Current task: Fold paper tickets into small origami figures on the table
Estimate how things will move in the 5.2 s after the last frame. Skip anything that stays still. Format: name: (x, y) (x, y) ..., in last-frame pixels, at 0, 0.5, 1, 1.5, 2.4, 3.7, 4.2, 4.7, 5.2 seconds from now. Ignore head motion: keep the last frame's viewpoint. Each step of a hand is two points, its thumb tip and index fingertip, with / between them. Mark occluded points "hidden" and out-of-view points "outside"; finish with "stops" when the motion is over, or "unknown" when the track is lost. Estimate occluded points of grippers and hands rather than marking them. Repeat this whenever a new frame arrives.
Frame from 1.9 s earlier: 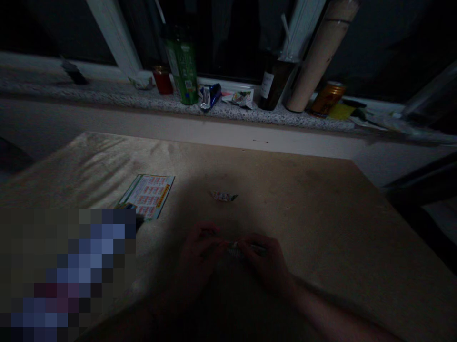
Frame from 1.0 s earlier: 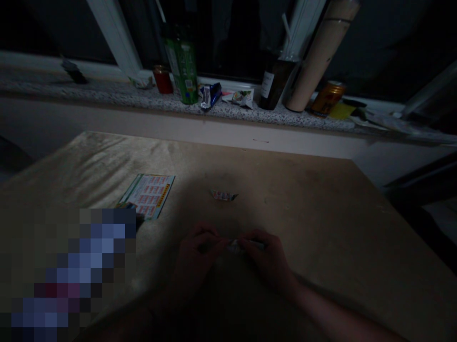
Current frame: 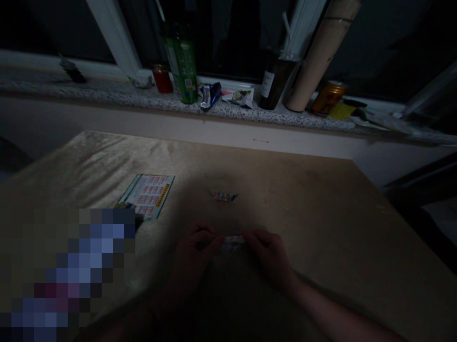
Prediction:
folded paper ticket: (233, 242) (232, 244) (231, 246) (232, 246) (231, 237) (230, 234) stops
left hand: (222, 237)/(222, 245) (223, 237)/(229, 238) (217, 231)/(228, 237) (217, 231)/(225, 241) (216, 229)/(227, 233) (226, 236)/(229, 239) stops
right hand: (243, 236)/(235, 240) (243, 236)/(236, 241) (245, 234)/(239, 250) (248, 233)/(244, 253) (246, 239)/(242, 240) (243, 240)/(245, 224) (242, 238)/(243, 255) (253, 228)/(248, 253) (247, 235)/(247, 257)

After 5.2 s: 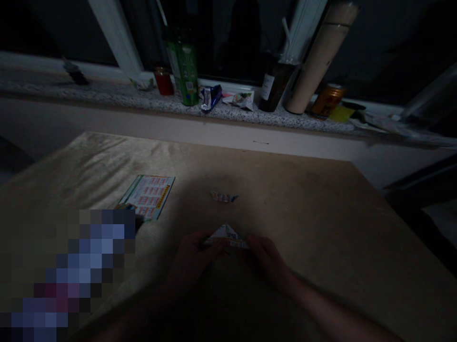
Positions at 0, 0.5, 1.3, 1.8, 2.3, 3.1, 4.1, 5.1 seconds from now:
left hand: (226, 240)/(227, 238) (227, 242)/(227, 241) (229, 246)/(229, 248) (231, 248)/(229, 250) (228, 243)/(228, 241) (223, 237)/(228, 248) (217, 228)/(231, 254) (225, 238)/(235, 251)
right hand: (247, 237)/(247, 258) (242, 242)/(246, 261) (237, 249)/(254, 266) (239, 249)/(254, 264) (247, 240)/(239, 245) (243, 235)/(247, 245) (242, 238)/(247, 255) (241, 237)/(247, 253)

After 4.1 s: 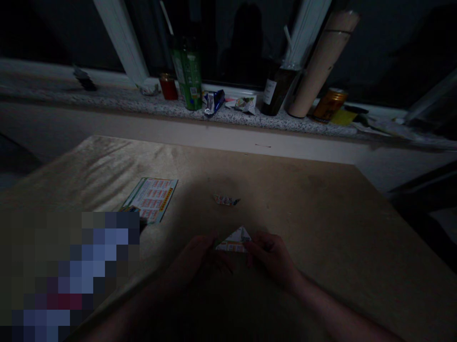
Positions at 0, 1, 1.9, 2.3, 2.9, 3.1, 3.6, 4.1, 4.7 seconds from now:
left hand: (220, 231)/(234, 258) (228, 242)/(237, 254) (228, 241)/(235, 254) (230, 247)/(235, 259) (226, 241)/(235, 239) (225, 242)/(233, 232) (224, 241)/(234, 245) (236, 257)/(238, 238) (241, 261)/(245, 257)
right hand: (245, 241)/(250, 259) (244, 241)/(250, 257) (242, 242)/(249, 257) (243, 241)/(248, 257) (243, 242)/(248, 256) (244, 241)/(249, 256) (243, 242)/(248, 257) (247, 238)/(247, 236) (244, 256)/(244, 236)

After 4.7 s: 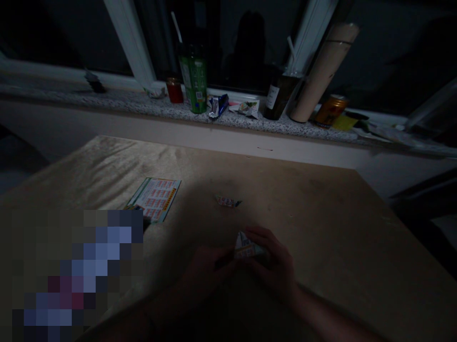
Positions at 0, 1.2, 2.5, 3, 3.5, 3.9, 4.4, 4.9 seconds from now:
folded paper ticket: (244, 246) (242, 242) (235, 245) (238, 254) (241, 259) (240, 260) (242, 270) (241, 262)
left hand: (242, 262)/(246, 258) (235, 249)/(239, 262) (243, 258)/(243, 251) (241, 259)/(243, 262) (244, 264)/(247, 269) (245, 265)/(247, 272) (239, 253)/(243, 269) (236, 249)/(238, 267)
right hand: (245, 257)/(246, 236) (248, 249)/(246, 229) (240, 247)/(237, 255) (242, 248)/(239, 252) (242, 243)/(242, 254) (240, 242)/(244, 259) (240, 249)/(242, 268) (239, 252)/(239, 270)

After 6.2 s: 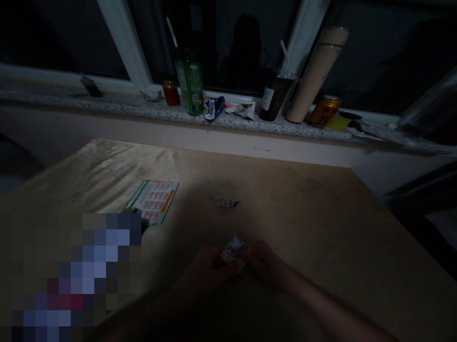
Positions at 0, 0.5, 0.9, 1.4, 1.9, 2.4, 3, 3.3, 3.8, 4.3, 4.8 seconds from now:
folded paper ticket: (234, 252) (236, 250) (235, 253) (239, 264) (235, 254) (230, 250) (230, 242) (234, 242) (234, 246) (236, 253) (235, 255)
left hand: (241, 259)/(239, 269) (240, 262)/(239, 272) (239, 271)/(240, 275) (243, 282)/(242, 288) (235, 247)/(240, 263) (225, 239)/(233, 255) (225, 239)/(224, 228) (228, 256)/(230, 237) (231, 260)/(232, 243) (234, 254)/(234, 241) (233, 251)/(238, 253)
right hand: (238, 251)/(240, 269) (238, 248)/(243, 269) (238, 252)/(241, 270) (239, 243)/(243, 257) (241, 247)/(234, 239) (237, 264)/(233, 246) (237, 260)/(233, 243) (239, 255)/(237, 241) (239, 262)/(238, 247) (242, 250)/(241, 257) (240, 250)/(238, 243)

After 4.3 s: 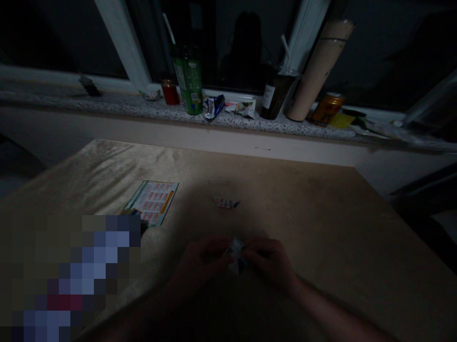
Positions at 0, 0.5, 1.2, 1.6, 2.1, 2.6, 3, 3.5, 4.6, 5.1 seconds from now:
left hand: (234, 257)/(235, 243) (233, 253)/(238, 255) (231, 252)/(235, 260) (231, 252)/(235, 258) (233, 257)/(231, 268) (233, 255)/(234, 275) (231, 254)/(232, 269) (230, 256)/(232, 269) (234, 254)/(233, 269) (235, 253)/(237, 260)
right hand: (242, 253)/(241, 260) (240, 253)/(239, 245) (238, 255)/(238, 268) (239, 250)/(247, 270) (235, 259)/(239, 269) (240, 255)/(240, 266) (239, 254)/(242, 264) (242, 248)/(242, 264) (239, 254)/(253, 269) (240, 253)/(247, 267)

